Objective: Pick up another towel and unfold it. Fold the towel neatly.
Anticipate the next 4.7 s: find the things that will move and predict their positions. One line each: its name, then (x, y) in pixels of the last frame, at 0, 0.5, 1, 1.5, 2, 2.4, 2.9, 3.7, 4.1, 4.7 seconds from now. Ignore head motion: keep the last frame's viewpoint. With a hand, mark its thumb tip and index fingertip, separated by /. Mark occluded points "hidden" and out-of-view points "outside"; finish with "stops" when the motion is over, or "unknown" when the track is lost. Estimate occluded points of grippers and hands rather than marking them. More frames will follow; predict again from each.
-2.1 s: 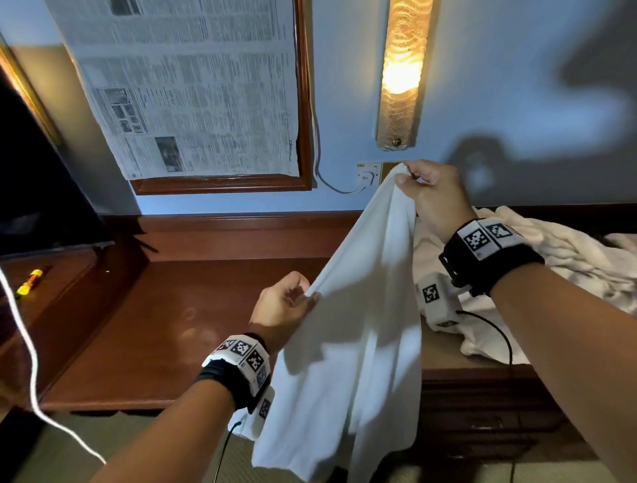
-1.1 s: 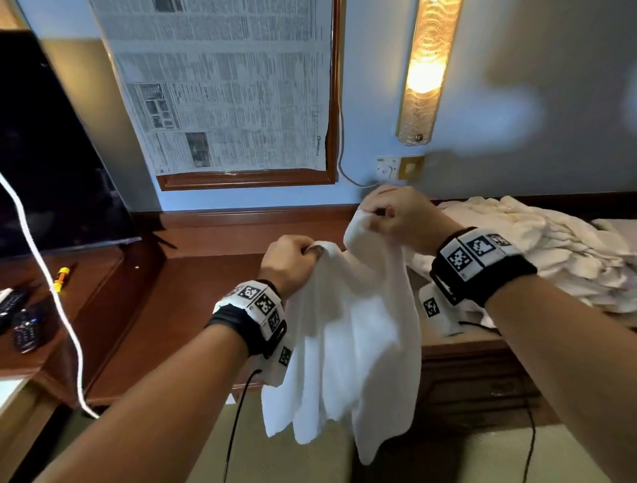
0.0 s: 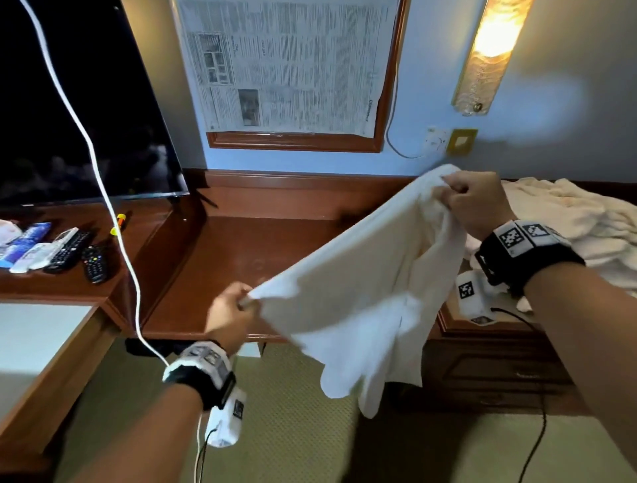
white hotel towel with gold lettering: (368, 289) (316, 346) (312, 338) (303, 305) (314, 249) (315, 279) (314, 271) (311, 266) stops
left hand: (258, 304)/(256, 302) (200, 250)/(202, 256) (139, 273)/(154, 272) unknown
right hand: (437, 187)/(441, 194) (472, 287)/(470, 290) (484, 304)/(473, 294) (462, 247)/(465, 246) (415, 183)/(420, 183) (364, 286)/(373, 274) (361, 272)/(370, 261) (359, 287)/(367, 275) (357, 293)/(365, 281) (389, 323)/(394, 309)

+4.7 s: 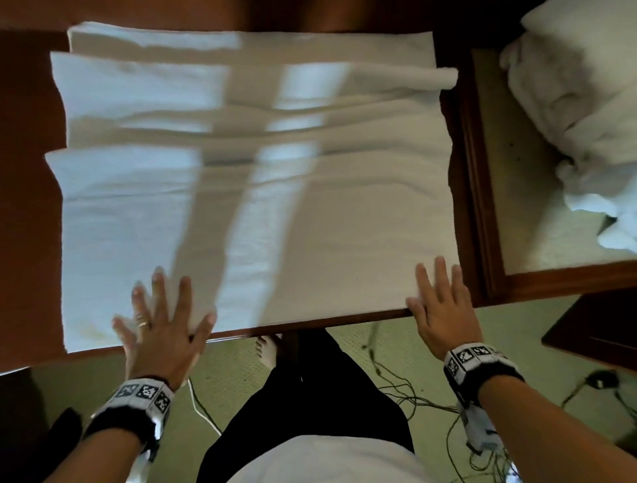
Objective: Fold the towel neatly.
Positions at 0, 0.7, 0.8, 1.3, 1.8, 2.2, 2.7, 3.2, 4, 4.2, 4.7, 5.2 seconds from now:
white hotel towel with gold lettering: (261, 189) (269, 208) (268, 204) (274, 221) (276, 172) (279, 159) (275, 200) (275, 196) (276, 202) (275, 203) (267, 201) (275, 205)
left hand: (210, 317)/(186, 279) (168, 365)/(173, 329) (154, 362)/(159, 334) (108, 308)/(105, 329) (85, 176)/(100, 186) (146, 190)/(126, 153) (171, 249)/(165, 222) (146, 193)/(137, 217) (205, 281)/(186, 244) (227, 279)/(203, 238) (249, 270)/(217, 228) (176, 310)/(149, 270)
right hand: (413, 298)/(420, 265) (420, 328)/(396, 290) (419, 319)/(409, 297) (446, 274)/(437, 273) (427, 152)/(417, 153) (406, 166)/(405, 142) (397, 220)/(397, 202) (395, 172)/(401, 182) (368, 260)/(376, 224) (339, 249)/(353, 215) (392, 221)/(405, 190) (328, 281)/(333, 242)

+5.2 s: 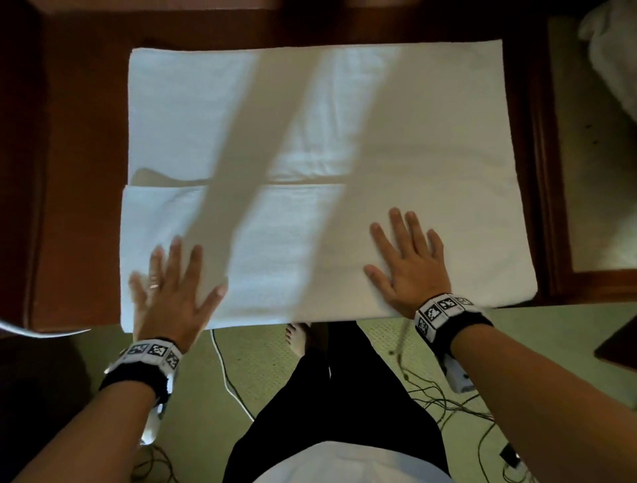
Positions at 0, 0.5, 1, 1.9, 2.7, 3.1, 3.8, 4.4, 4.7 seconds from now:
white hotel towel with gold lettering: (320, 184) (310, 188) (317, 212) (325, 197) (338, 222) (326, 238) (321, 196) (322, 201) (319, 205)
left hand: (219, 286)/(195, 245) (270, 287)/(252, 245) (258, 260)/(243, 236) (236, 97)/(230, 67) (195, 202)/(171, 192) (234, 310)/(240, 277) (239, 266)/(237, 263) (238, 282)/(231, 237) (211, 282)/(207, 244)
right hand: (371, 266)/(377, 227) (476, 278)/(501, 250) (411, 258)/(423, 257) (432, 89)/(433, 66) (477, 149)/(482, 145) (475, 297)/(468, 271) (477, 257)/(450, 221) (378, 262)/(357, 234) (380, 263)/(357, 236)

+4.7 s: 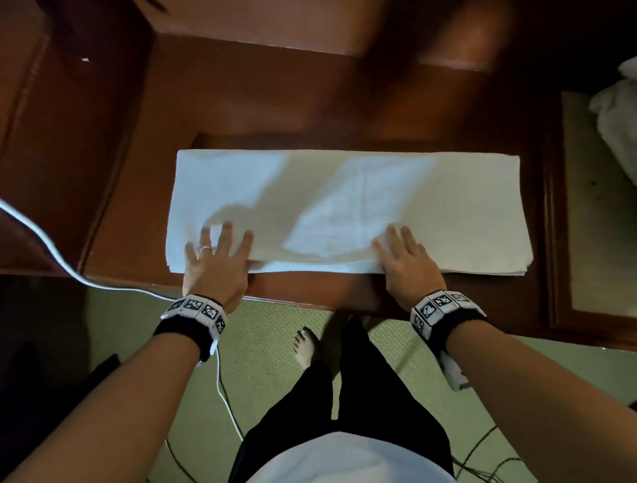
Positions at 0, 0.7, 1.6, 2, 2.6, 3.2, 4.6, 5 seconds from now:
white hotel towel with gold lettering: (348, 211) (341, 216) (335, 217) (445, 169) (420, 192) (441, 194) (439, 203) (436, 209)
left hand: (245, 260)/(247, 228) (298, 250)/(286, 214) (327, 225)/(314, 202) (318, 240)/(315, 219) (308, 179)/(311, 152) (364, 227)/(372, 214) (426, 174)/(420, 150) (423, 168)/(403, 134)
right hand: (395, 272)/(377, 245) (347, 240)/(350, 216) (486, 235)/(492, 242) outside (389, 244)/(397, 224) (444, 292)/(456, 266) (485, 197)/(485, 193) (482, 194)/(503, 173)

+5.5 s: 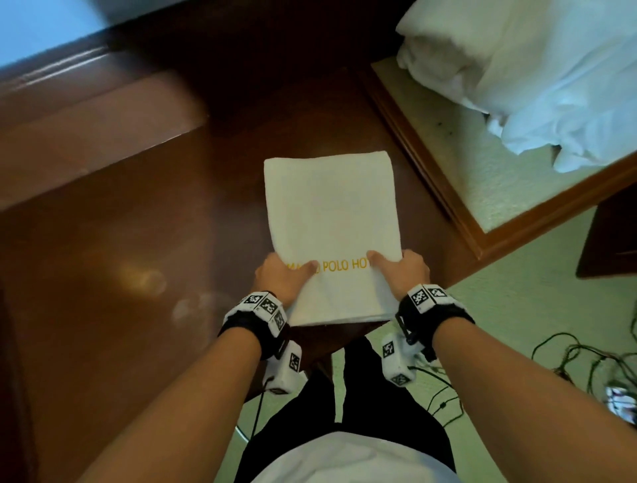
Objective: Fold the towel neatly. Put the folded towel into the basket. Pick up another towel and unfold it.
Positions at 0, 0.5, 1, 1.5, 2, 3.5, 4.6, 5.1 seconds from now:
white hotel towel with gold lettering: (333, 237) (389, 223) outside outside outside outside outside outside
left hand: (315, 261)/(293, 263) (367, 227)/(337, 219) outside outside outside outside outside outside
right hand: (371, 253)/(388, 261) (423, 221)/(440, 227) outside outside outside outside outside outside

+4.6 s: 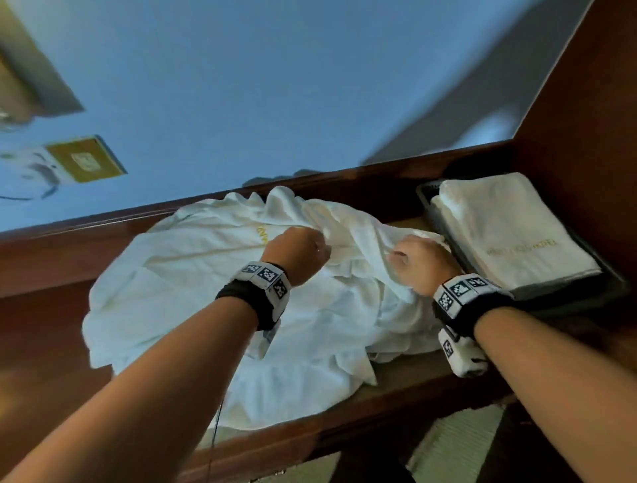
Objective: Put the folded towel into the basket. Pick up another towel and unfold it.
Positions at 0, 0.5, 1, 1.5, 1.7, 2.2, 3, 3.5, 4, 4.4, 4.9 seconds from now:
white hotel towel with gold lettering: (264, 244) (270, 252) (230, 260) (109, 341) (58, 346) outside outside outside outside outside outside
left hand: (327, 247)/(321, 256) (248, 246)/(243, 229) (223, 291)/(210, 306) outside outside unknown
right hand: (392, 256)/(408, 267) (285, 241)/(307, 248) (239, 229)/(226, 227) outside outside unknown

